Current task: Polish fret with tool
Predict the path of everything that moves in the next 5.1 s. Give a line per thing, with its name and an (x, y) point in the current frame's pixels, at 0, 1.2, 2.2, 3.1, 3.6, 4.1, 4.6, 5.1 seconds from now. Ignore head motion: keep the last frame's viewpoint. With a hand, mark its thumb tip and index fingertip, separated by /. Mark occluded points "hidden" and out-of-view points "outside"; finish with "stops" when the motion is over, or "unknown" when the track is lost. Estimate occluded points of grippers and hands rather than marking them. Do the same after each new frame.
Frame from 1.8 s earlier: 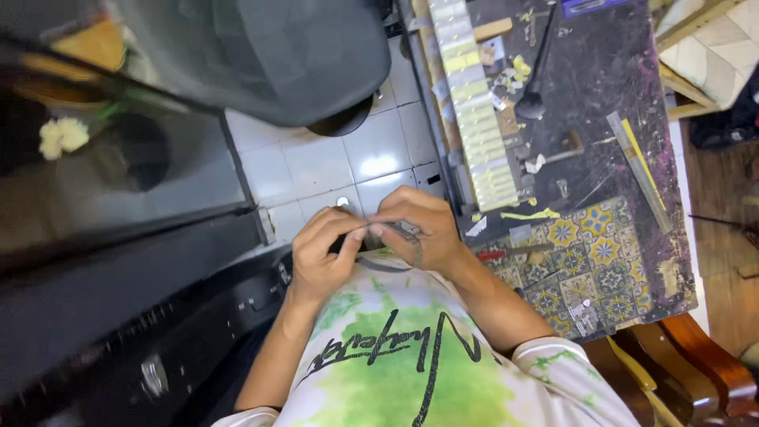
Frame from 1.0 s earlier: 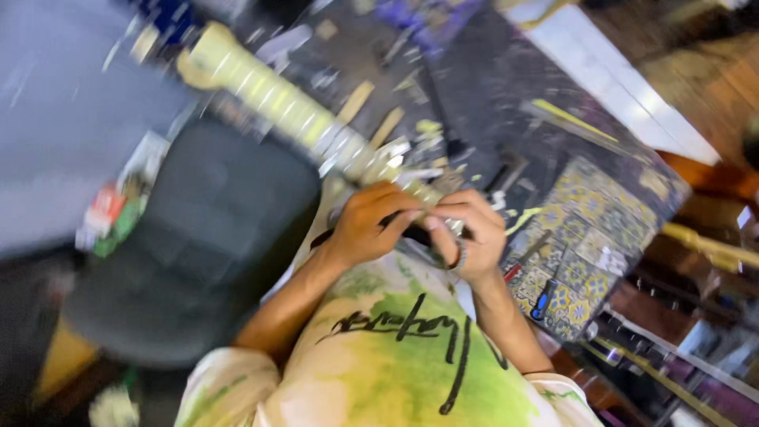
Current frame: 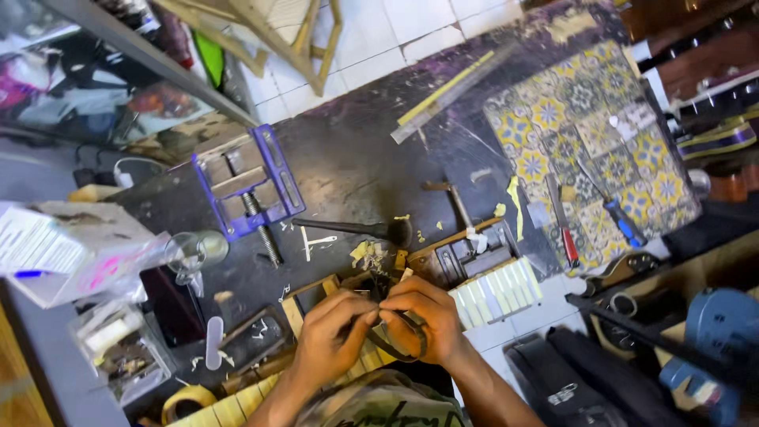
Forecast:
grey looped sandpaper strip: (401, 333) outside outside outside outside outside outside outside
left hand: (374, 313)/(378, 310) outside (347, 425)/(354, 426) outside outside outside outside outside
right hand: (384, 313)/(383, 304) outside outside/(360, 423) outside outside outside outside outside

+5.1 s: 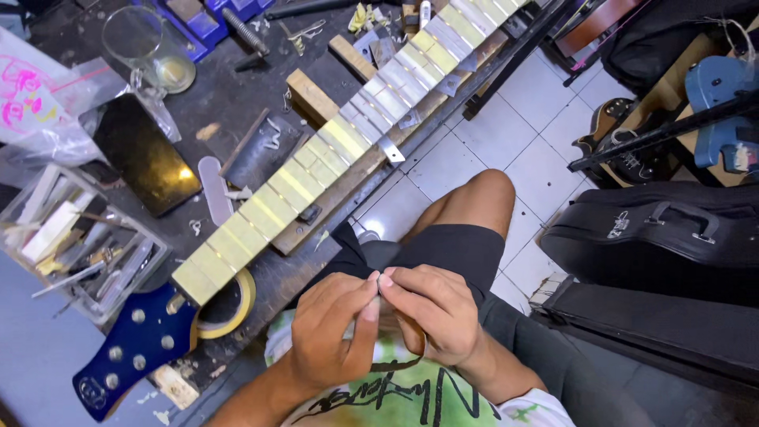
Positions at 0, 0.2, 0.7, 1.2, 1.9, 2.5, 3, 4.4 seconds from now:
grey looped sandpaper strip: (395, 326) (387, 300) (352, 289) (368, 296) (397, 296) (349, 321) (368, 261) (327, 193)
left hand: (369, 306)/(380, 282) (351, 291)/(366, 257) (320, 282)/(316, 276) (327, 289)/(337, 295) (355, 283)/(356, 280) (322, 290)/(323, 292) (224, 283)/(214, 264) (256, 294)/(235, 258)
right hand: (395, 302)/(383, 284) (371, 292)/(373, 256) (340, 285)/(331, 279) (350, 291)/(339, 287) (370, 292)/(365, 283) (335, 303)/(336, 290) (356, 232)/(366, 232) (302, 173)/(319, 168)

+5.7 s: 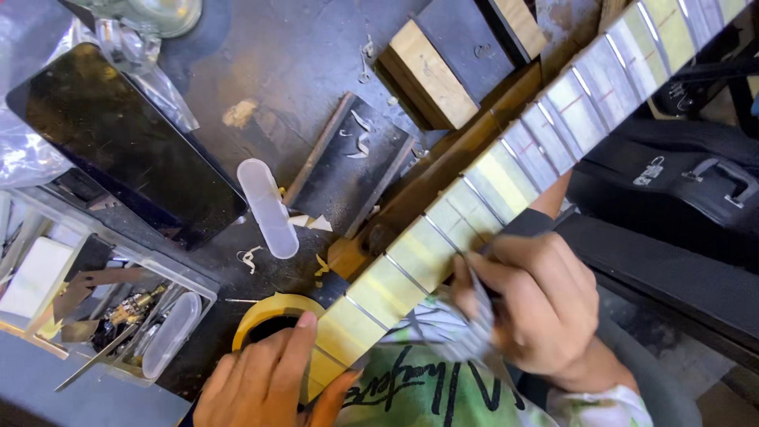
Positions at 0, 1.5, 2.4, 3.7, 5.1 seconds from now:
grey looped sandpaper strip: (468, 311) (417, 272) (469, 301) (469, 313) (450, 308)
left hand: (356, 370)/(310, 312) (345, 365)/(297, 314) (345, 365)/(296, 312) (344, 363)/(296, 315) (351, 349)/(306, 294)
right hand: (450, 269)/(473, 258) (418, 236)/(430, 225) (455, 281)/(467, 259) (467, 276)/(485, 261) (461, 286)/(466, 264)

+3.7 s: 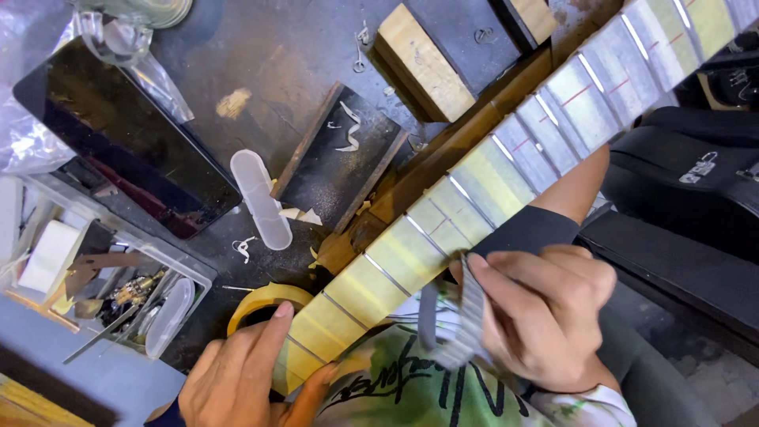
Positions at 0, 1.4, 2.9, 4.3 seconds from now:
grey looped sandpaper strip: (455, 314) (434, 309) (419, 300) (487, 304)
left hand: (330, 355)/(286, 303) (338, 342)/(296, 284) (334, 353)/(286, 296) (332, 354)/(284, 298)
right hand: (457, 275)/(476, 261) (447, 286)/(454, 263) (440, 287)/(445, 258) (463, 271)/(463, 266)

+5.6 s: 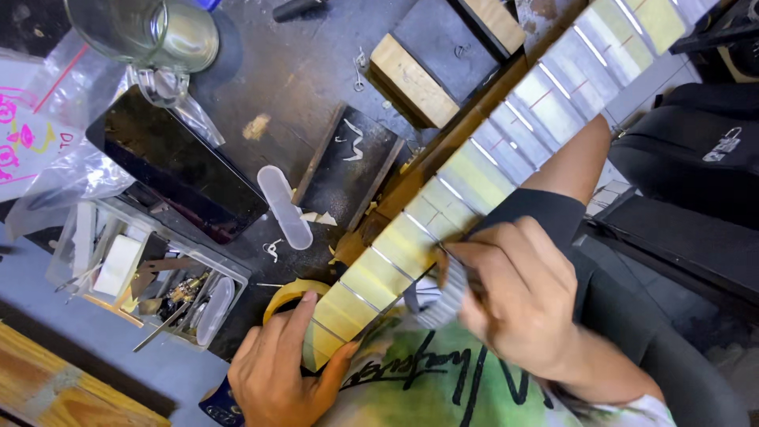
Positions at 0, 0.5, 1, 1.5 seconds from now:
grey looped sandpaper strip: (441, 289) (413, 264) (423, 271) (456, 295)
right hand: (433, 273)/(454, 254) (401, 244)/(416, 228) (409, 244)/(427, 227) (447, 278)/(460, 256)

